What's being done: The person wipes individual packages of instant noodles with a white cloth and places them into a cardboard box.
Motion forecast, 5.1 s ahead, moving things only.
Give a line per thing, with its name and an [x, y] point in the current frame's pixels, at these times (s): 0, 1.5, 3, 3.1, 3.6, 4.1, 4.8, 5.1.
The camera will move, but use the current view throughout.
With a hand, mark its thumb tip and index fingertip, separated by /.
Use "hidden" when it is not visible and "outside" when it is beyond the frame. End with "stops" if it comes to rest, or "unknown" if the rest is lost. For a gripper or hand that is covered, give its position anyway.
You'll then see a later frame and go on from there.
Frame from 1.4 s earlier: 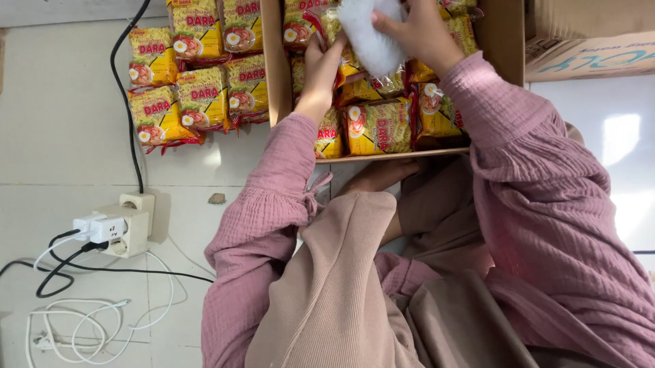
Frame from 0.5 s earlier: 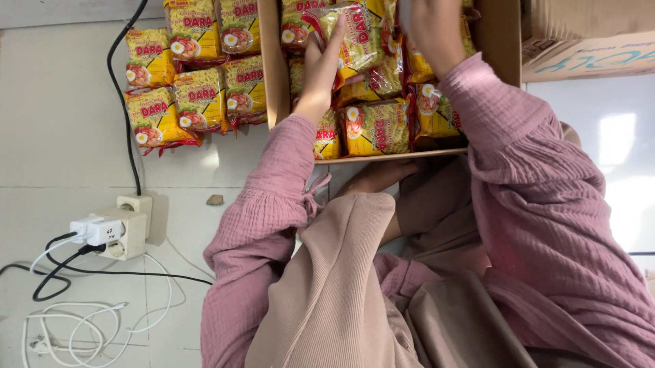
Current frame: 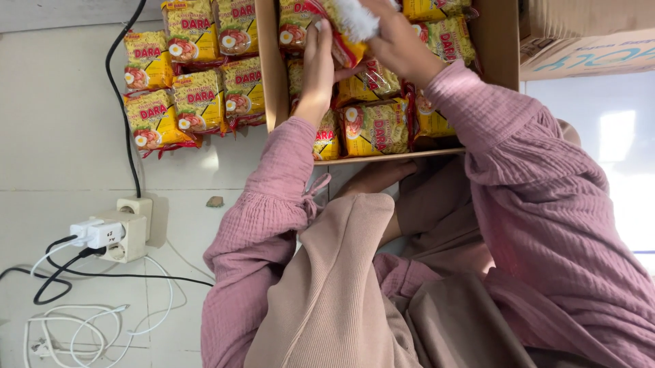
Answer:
white fluffy cloth: [356, 17] [345, 40] [364, 22] [366, 22] [378, 13] [358, 32] [361, 46] [367, 48]
yellow instant noodle packet: [341, 34] [330, 27] [369, 58] [372, 59] [377, 61] [354, 52] [345, 44] [348, 45]
left hand: [327, 24]/[332, 18] [316, 32]/[316, 21] [357, 36]/[346, 9] [362, 40]/[352, 13] [373, 52]/[361, 17] [338, 37]/[340, 18] [332, 32]/[337, 24] [332, 32]/[337, 23]
right hand: [368, 34]/[345, 21] [354, 52]/[328, 30] [396, 33]/[363, 8] [394, 32]/outside [382, 19]/[370, 7] [381, 46]/[373, 46] [373, 56]/[354, 55] [377, 56]/[353, 56]

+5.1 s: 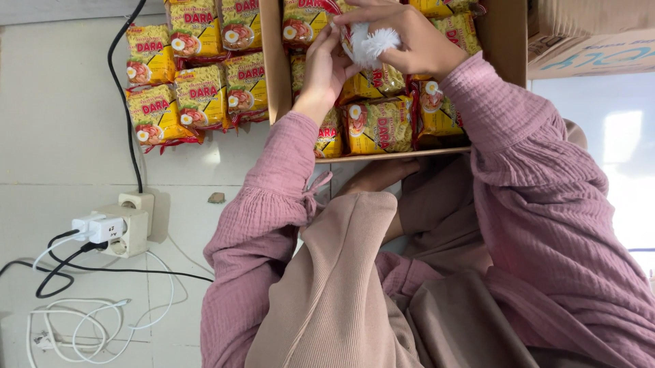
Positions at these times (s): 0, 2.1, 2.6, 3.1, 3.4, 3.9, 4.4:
white fluffy cloth: [372, 45] hidden hidden hidden [360, 18] [394, 5] [380, 15]
yellow instant noodle packet: [353, 41] [357, 16] [362, 10] [370, 21] [353, 42] [368, 25] [373, 24]
left hand: [337, 27]/[343, 19] [317, 17]/[340, 17] [377, 36]/outside [370, 39]/[339, 10] [371, 40]/[345, 19] [371, 44]/[341, 9] [372, 44]/[343, 10]

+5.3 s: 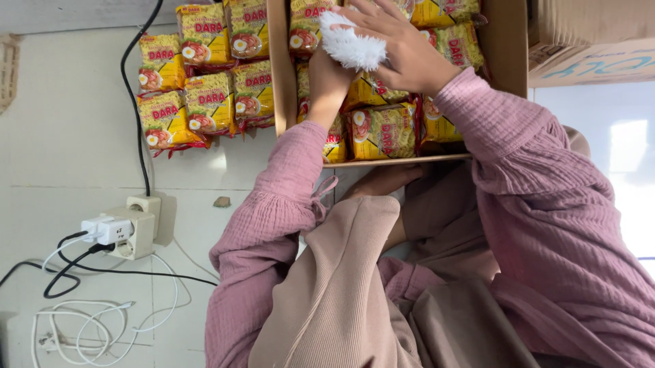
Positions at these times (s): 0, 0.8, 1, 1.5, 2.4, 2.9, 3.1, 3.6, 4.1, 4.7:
white fluffy cloth: [352, 45] [368, 21] [369, 21] [379, 4] [356, 33] [380, 9] [359, 31] [368, 23] outside [371, 20]
yellow instant noodle packet: [348, 56] [360, 47] [360, 47] [368, 38] [357, 52] [364, 36] [357, 51] [362, 46] [372, 34] [361, 42]
left hand: [362, 61]/[348, 41] [380, 52]/[350, 19] [382, 51]/[349, 13] [386, 48]/[355, 18] [372, 57]/[360, 41] [383, 53]/[355, 21] [377, 55]/[356, 36] [381, 55]/[356, 23] [384, 55]/[355, 21] [387, 55]/[356, 20]
right hand: [366, 54]/[333, 24] [391, 35]/[357, 6] [388, 34]/[360, 9] [395, 27]/outside [372, 52]/[338, 17] [384, 34]/[379, 18] [364, 49]/[342, 25] [369, 47]/[354, 20] [403, 17]/[393, 16] [382, 42]/[383, 43]

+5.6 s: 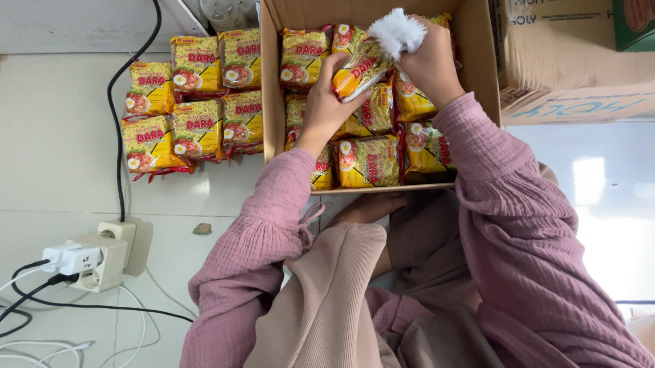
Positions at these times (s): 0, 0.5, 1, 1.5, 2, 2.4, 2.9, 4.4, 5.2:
white fluffy cloth: [397, 33] [390, 46] [347, 81] [353, 82] [379, 52] [379, 50] [398, 32] [373, 45] [358, 74]
yellow instant noodle packet: [361, 70] [363, 79] [352, 93] [345, 88] [353, 68] [352, 65] [363, 63] [352, 75] [348, 84]
left hand: [371, 95]/[349, 59] [363, 96]/[356, 46] [355, 77]/[338, 53] [358, 92]/[340, 53] [371, 88]/[347, 52] [371, 87]/[340, 38] [374, 92]/[347, 44] [363, 78]/[343, 52] [352, 80]/[345, 59]
right hand: [393, 46]/[392, 42] [397, 29]/[401, 31] [345, 84]/[334, 62] [367, 87]/[338, 61] [392, 58]/[375, 36] [383, 56]/[367, 39] [391, 52]/[382, 51] [391, 67]/[369, 51] [352, 74]/[347, 48]

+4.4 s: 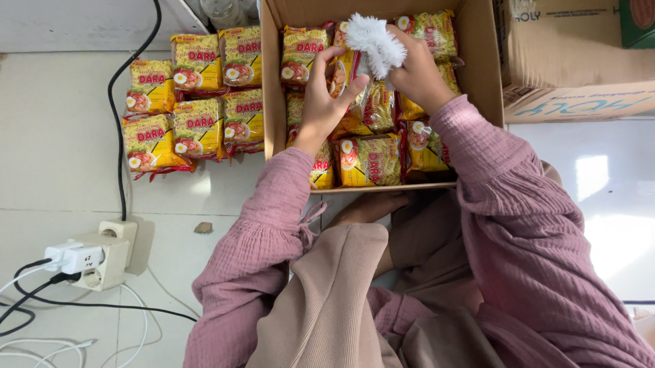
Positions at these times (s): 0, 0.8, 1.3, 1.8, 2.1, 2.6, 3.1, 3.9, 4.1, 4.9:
white fluffy cloth: [375, 44] [359, 73] [359, 77] [379, 45] [377, 62] [369, 70] [395, 43] [389, 48] [393, 39] [375, 52]
yellow instant noodle packet: [353, 74] [349, 83] [349, 84] [361, 80] [362, 87] [360, 91] [364, 73] [365, 86] [366, 82] [362, 89]
left hand: [364, 77]/[344, 51] [353, 79]/[346, 57] [352, 77]/[335, 57] [354, 74]/[345, 64] [352, 71]/[356, 53] [353, 72]/[353, 52] [356, 74]/[356, 49] [363, 75]/[366, 60] [363, 77]/[367, 61] [356, 78]/[353, 55]
right hand: [392, 65]/[371, 49] [353, 73]/[348, 47] [354, 73]/[344, 62] [401, 56]/[385, 46] [362, 64]/[367, 50] [358, 73]/[358, 56] [382, 50]/[380, 41] [376, 48]/[379, 50] [379, 44]/[375, 40] [365, 51]/[361, 32]

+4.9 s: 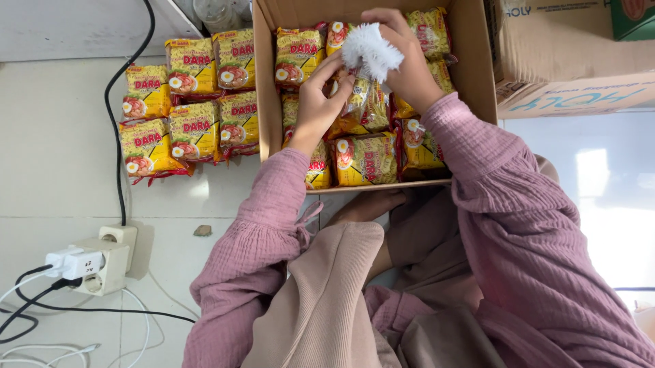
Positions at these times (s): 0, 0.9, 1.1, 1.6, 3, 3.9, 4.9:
white fluffy cloth: [370, 52] [387, 31] [392, 27] [362, 65] [376, 39] [367, 50] [377, 52]
left hand: [352, 78]/[348, 55] [364, 86]/[358, 60] [366, 87]/[360, 63] [350, 74]/[345, 53] [355, 74]/[358, 55] [350, 69]/[335, 41] [354, 74]/[340, 49]
right hand: [360, 51]/[356, 32] [374, 32]/[379, 40] [380, 29]/[384, 35] [356, 66]/[362, 52] [387, 45]/[376, 30] [387, 59]/[366, 45] [377, 57]/[371, 41]

